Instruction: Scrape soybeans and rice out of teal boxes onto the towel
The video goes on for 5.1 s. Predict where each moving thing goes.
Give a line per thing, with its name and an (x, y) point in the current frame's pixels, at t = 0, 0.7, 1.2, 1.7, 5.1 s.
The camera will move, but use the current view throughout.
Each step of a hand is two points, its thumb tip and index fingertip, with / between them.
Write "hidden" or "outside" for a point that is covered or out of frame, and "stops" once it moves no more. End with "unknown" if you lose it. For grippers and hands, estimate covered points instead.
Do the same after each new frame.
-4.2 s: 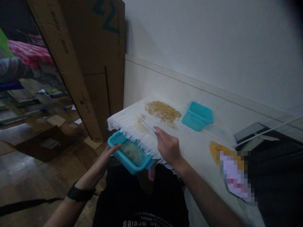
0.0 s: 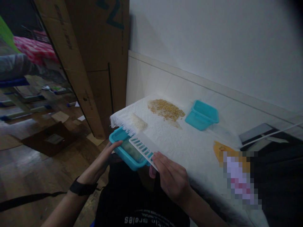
white slotted scraper: (144, 147) (145, 137) (151, 128) (142, 143) (136, 136)
right hand: (160, 168)/(151, 159) (163, 154)/(154, 145) (165, 140)/(157, 131) (156, 163)/(151, 151) (154, 154)/(146, 144)

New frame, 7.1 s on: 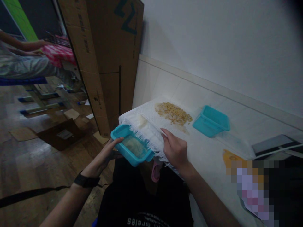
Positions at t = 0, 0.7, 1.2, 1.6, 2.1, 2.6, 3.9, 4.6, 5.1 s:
white slotted scraper: (152, 128) (148, 136) (145, 134) (150, 130) (146, 134) (152, 125) (140, 138) (148, 121) (140, 138)
small pile of white rice: (142, 121) (141, 120) (141, 120) (141, 121) (139, 120) (139, 120) (139, 120) (137, 120) (136, 121)
left hand: (124, 138)/(123, 136) (123, 138)/(122, 136) (122, 136)/(122, 135) (122, 137)/(122, 135) (121, 136)/(121, 134) (119, 134)/(119, 133) stops
right hand: (164, 136)/(159, 130) (163, 148)/(156, 141) (162, 147)/(153, 139) (164, 140)/(157, 134) (162, 145)/(153, 138) (161, 133)/(157, 128) (158, 151)/(148, 143) (156, 124)/(153, 121) (157, 151)/(148, 144)

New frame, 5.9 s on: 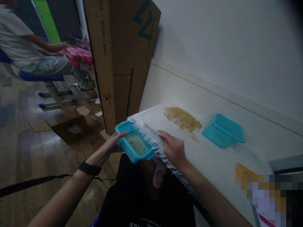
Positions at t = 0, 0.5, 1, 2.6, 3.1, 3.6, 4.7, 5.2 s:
teal box with rice: (135, 142) (135, 141) (134, 141) (181, 180) (246, 151) (302, 150) (238, 119) (234, 124)
teal box with soybeans: (223, 131) (223, 131) (223, 131) (223, 131) (223, 131) (223, 131) (185, 122) (212, 196)
white slotted scraper: (151, 131) (150, 120) (142, 131) hidden outside outside (274, 157) (259, 152)
left hand: (127, 132)/(127, 132) (126, 132)/(126, 132) (125, 132)/(126, 132) (169, 132)/(168, 141) unknown
right hand: (163, 137)/(157, 132) (160, 129)/(155, 125) (159, 144)/(151, 137) unknown

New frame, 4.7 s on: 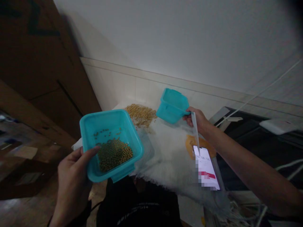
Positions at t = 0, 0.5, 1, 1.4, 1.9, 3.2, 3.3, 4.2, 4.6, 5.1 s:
teal box with rice: (173, 106) (172, 111) (171, 116) stops
teal box with soybeans: (112, 144) (153, 200) (142, 218) (143, 222) (132, 203) (122, 191) (123, 191) (121, 188) stops
white slotted scraper: (196, 131) (187, 132) (178, 133) (161, 141) (161, 136) (143, 119) (140, 119) (129, 127) (147, 130) (154, 126)
pile of soybeans: (141, 115) (141, 115) (141, 115) (141, 115) (141, 115) (129, 126) (130, 126) (130, 124) (124, 132) (124, 132)
left hand: (101, 145)/(97, 149) (118, 216)/(117, 215) outside outside (117, 211)/(118, 215) (112, 194)/(109, 207) (112, 193)/(109, 206) (109, 192)/(108, 202) stops

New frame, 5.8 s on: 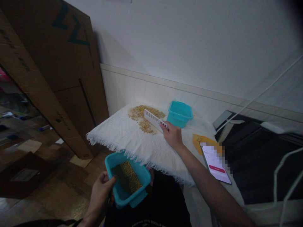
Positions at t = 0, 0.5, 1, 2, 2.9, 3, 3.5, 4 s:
white slotted scraper: (154, 120) (146, 121) (145, 124) (145, 124) (141, 129) stops
left hand: (119, 173)/(114, 178) (120, 177)/(118, 181) (118, 175)/(115, 181) (119, 180)/(115, 188) stops
right hand: (161, 124)/(160, 122) (155, 125)/(152, 123) (154, 128)/(151, 126) (154, 129)/(151, 127) (151, 133)/(148, 131) stops

